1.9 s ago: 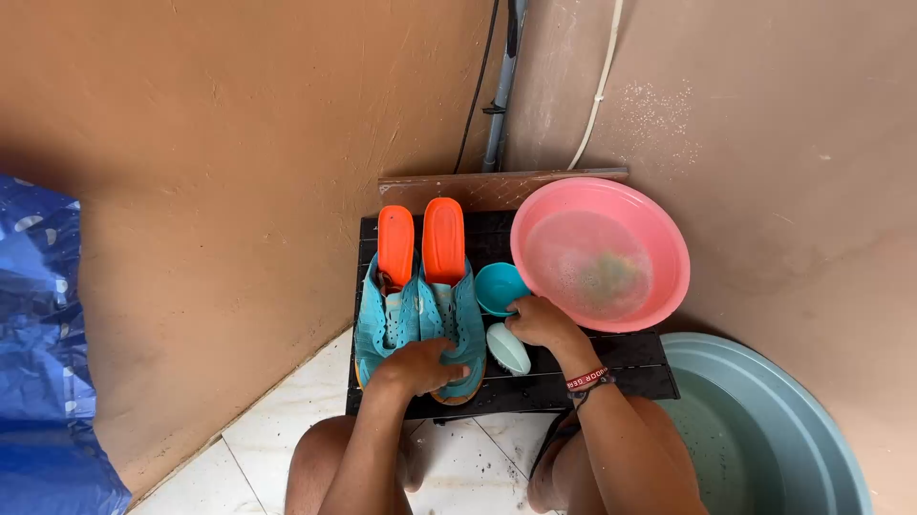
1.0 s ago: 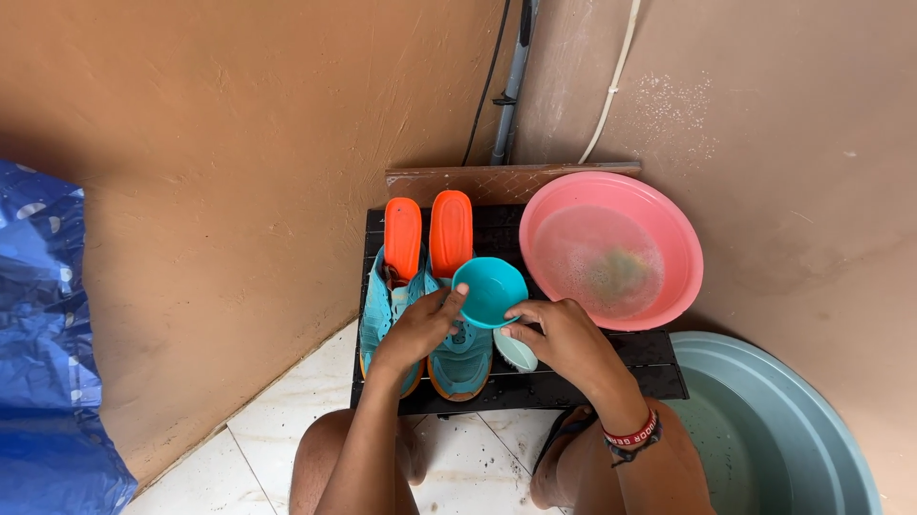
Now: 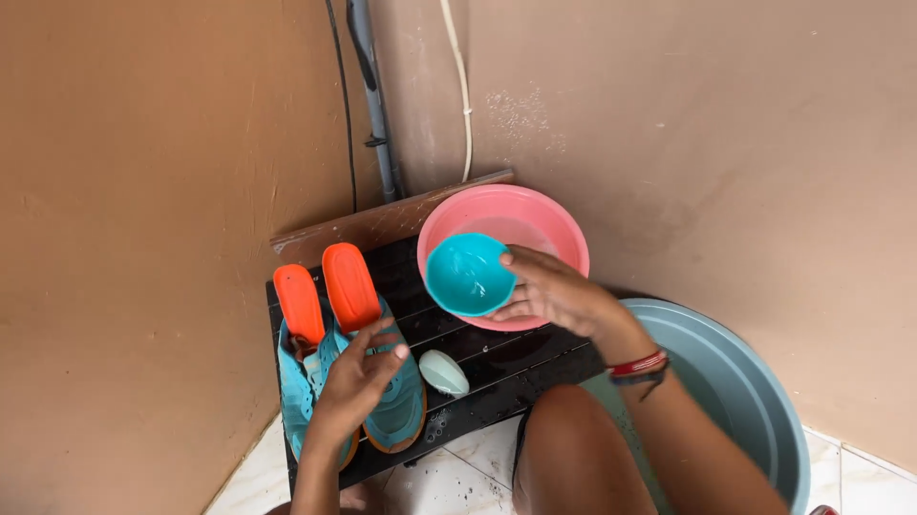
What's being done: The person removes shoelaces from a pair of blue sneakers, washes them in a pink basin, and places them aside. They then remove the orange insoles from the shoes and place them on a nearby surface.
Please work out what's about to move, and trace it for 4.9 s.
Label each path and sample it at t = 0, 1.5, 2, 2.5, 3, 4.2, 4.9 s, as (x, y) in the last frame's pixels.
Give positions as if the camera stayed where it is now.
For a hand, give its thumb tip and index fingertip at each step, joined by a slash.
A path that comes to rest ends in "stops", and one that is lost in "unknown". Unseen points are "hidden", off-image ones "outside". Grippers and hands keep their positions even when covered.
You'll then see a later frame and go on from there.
small teal plastic scoop: (470, 275) (645, 413) (634, 443) (641, 423) (645, 360) (561, 340) (553, 337)
right hand: (505, 258)/(491, 245) (650, 426)/(658, 402) (658, 445)/(659, 430) (665, 429)/(655, 416) (672, 363)/(648, 353) (569, 336)/(564, 305) (377, 301)/(378, 292)

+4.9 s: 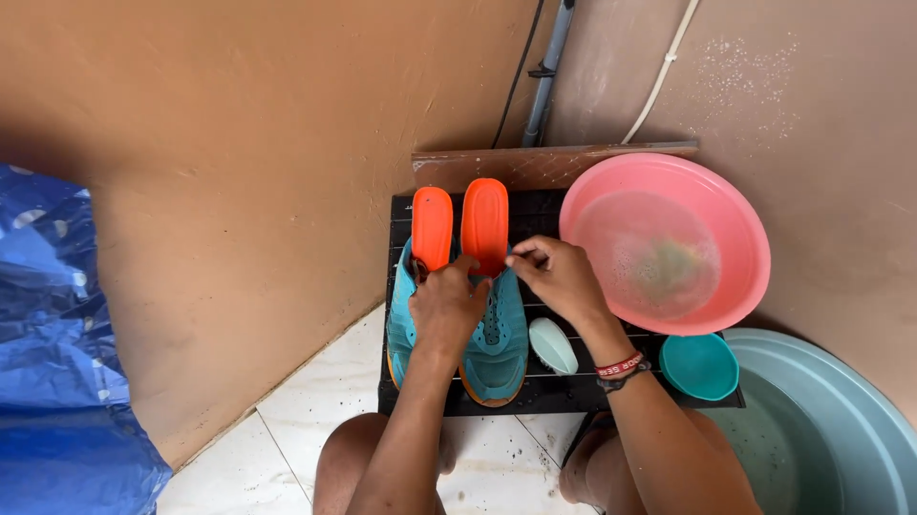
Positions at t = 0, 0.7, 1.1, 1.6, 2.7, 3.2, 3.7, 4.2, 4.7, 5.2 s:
dirty gray-green shoelace: hidden (498, 304) (498, 304) (498, 304) (476, 305) (487, 261) (487, 249) (492, 252) (496, 256) (491, 261)
left hand: (483, 286)/(477, 270) (494, 361)/(500, 357) (495, 384)/(467, 353) (516, 363)/(483, 284) (491, 377)/(448, 282) (485, 287)/(443, 243) (487, 263)/(488, 256) (500, 268)/(488, 252) (495, 273)/(492, 258) (484, 274)/(483, 258)
right hand: (509, 259)/(511, 249) (520, 281)/(515, 272) (522, 288)/(519, 276) (518, 289)/(513, 277) (482, 311)/(489, 309) (494, 276)/(492, 267) (502, 274)/(498, 266) (504, 264)/(501, 256) (499, 270)/(495, 269) (507, 262)/(498, 274)

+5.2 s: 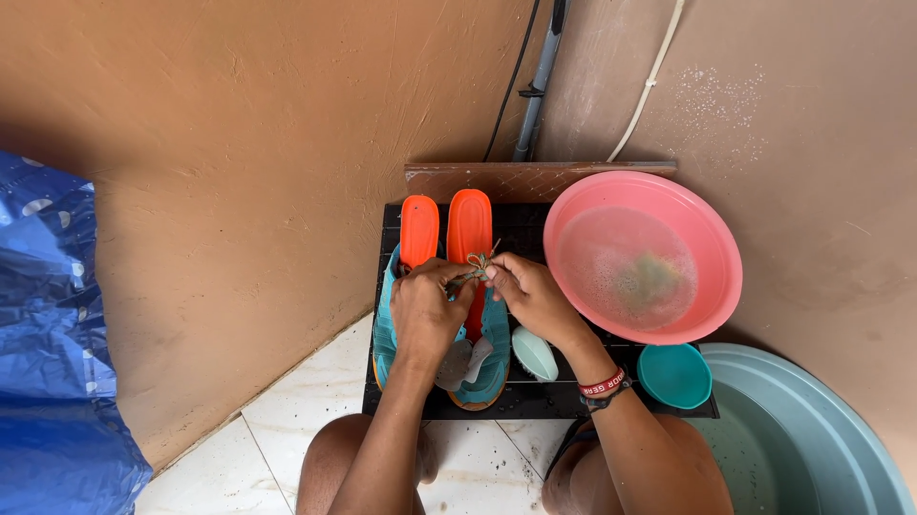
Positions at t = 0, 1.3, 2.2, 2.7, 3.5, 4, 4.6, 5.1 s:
dirty gray-green shoelace: (477, 267) (466, 252) (464, 260) (443, 276) (463, 273) (515, 297) (476, 257) (481, 271)
left hand: (469, 280)/(469, 265) (466, 262)/(468, 252) (476, 266)/(471, 259) (450, 259)/(434, 259) (460, 290)/(441, 256) (504, 309)/(501, 297) (465, 263)/(470, 258) (468, 273)/(475, 262)
right hand: (492, 269)/(483, 280) (478, 280)/(477, 267) (472, 297)/(479, 305) (472, 312)/(479, 320) (503, 276)/(507, 286) (519, 249)/(520, 258) (531, 250)/(531, 264) (532, 249)/(533, 262)

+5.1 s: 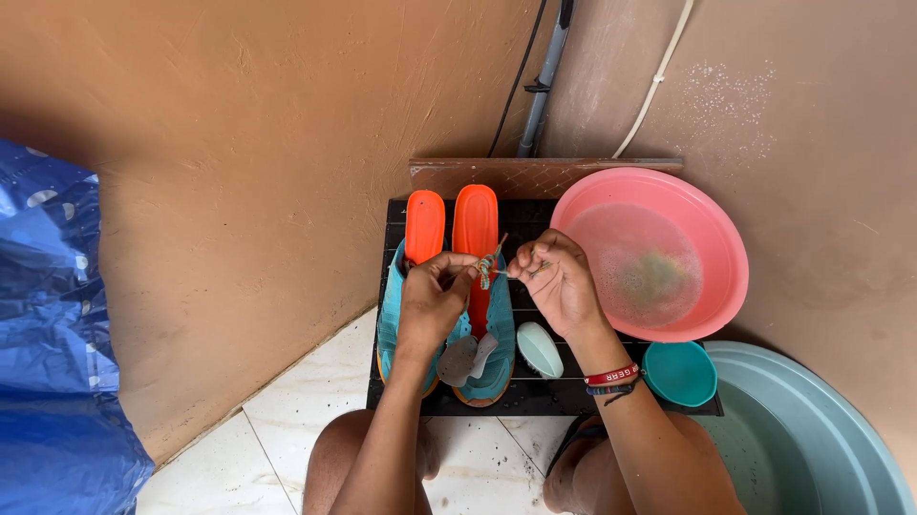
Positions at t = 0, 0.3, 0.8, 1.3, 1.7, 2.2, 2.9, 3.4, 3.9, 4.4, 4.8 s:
dirty gray-green shoelace: (487, 267) (487, 261) (482, 254) (484, 256) (480, 273) (481, 269) (471, 278) (469, 276) (468, 282) (459, 278) (458, 273)
left hand: (475, 269)/(481, 258) (469, 262)/(475, 247) (468, 261)/(474, 246) (477, 269)/(485, 258) (493, 283)/(485, 266) (487, 283)/(486, 267) (478, 268)/(475, 260) (475, 267)/(478, 261) (480, 264)/(481, 265) (464, 258)/(464, 257) (453, 252)/(456, 258)
right hand: (538, 245)/(539, 258) (539, 239)/(539, 231) (522, 255)/(518, 246) (487, 268)/(491, 260) (489, 273)/(492, 267) (495, 269)/(495, 265) (482, 281)/(481, 275) (483, 279)/(483, 275) (478, 288)/(482, 284) (476, 286)/(474, 281) (502, 282)/(496, 281)

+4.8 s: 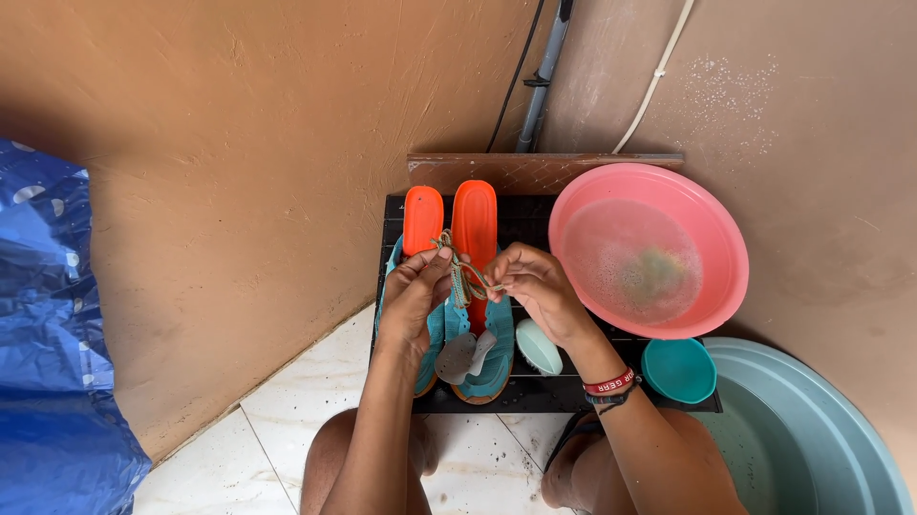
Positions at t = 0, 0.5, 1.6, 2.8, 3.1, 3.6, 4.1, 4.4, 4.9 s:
dirty gray-green shoelace: (457, 270) (457, 266) (422, 255) (492, 257) (495, 262) (487, 258) (456, 247) (461, 249) (473, 259)
left hand: (452, 248)/(454, 254) (467, 249)/(454, 251) (408, 232)/(398, 231) (484, 270)/(486, 260) (486, 267)/(490, 260) (470, 271)/(467, 264) (442, 253)/(440, 249) (445, 252)/(447, 253) (474, 262)/(478, 256)
right hand: (501, 280)/(495, 278) (466, 288)/(470, 284) (464, 307)/(466, 311) (510, 241)/(507, 246) (514, 239)/(511, 250) (563, 222)/(562, 235) (534, 224)/(531, 228) (593, 207)/(590, 215) (477, 273)/(473, 252)

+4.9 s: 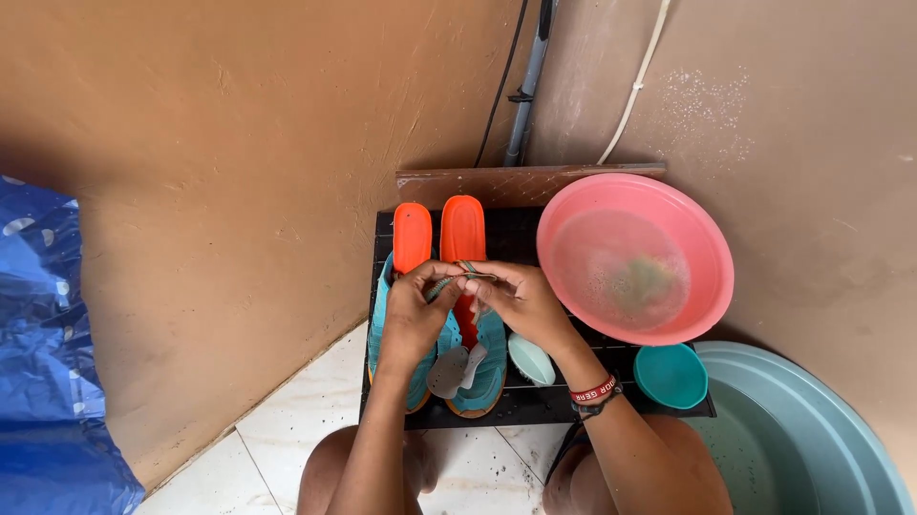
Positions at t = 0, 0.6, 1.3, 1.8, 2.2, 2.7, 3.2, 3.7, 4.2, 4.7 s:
dirty gray-green shoelace: (461, 275) (455, 271) (465, 275) (461, 269) (471, 271) (590, 232) (600, 238) (590, 257) (586, 267) (582, 277)
left hand: (462, 277)/(466, 271) (427, 256)/(441, 272) (431, 255)/(443, 275) (453, 246)/(443, 243) (455, 265)/(473, 261) (484, 282)/(475, 268) (496, 293)/(483, 276) (493, 298)/(481, 277) (421, 275)/(418, 263) (431, 299)/(435, 276)
right hand: (465, 288)/(461, 267) (474, 280)/(474, 261) (483, 262)/(474, 250) (453, 295)/(460, 255) (488, 284)/(474, 259) (592, 236)/(595, 225) (600, 239)/(600, 230) (595, 249)/(594, 233) (552, 255)/(546, 238) (487, 291)/(477, 279)

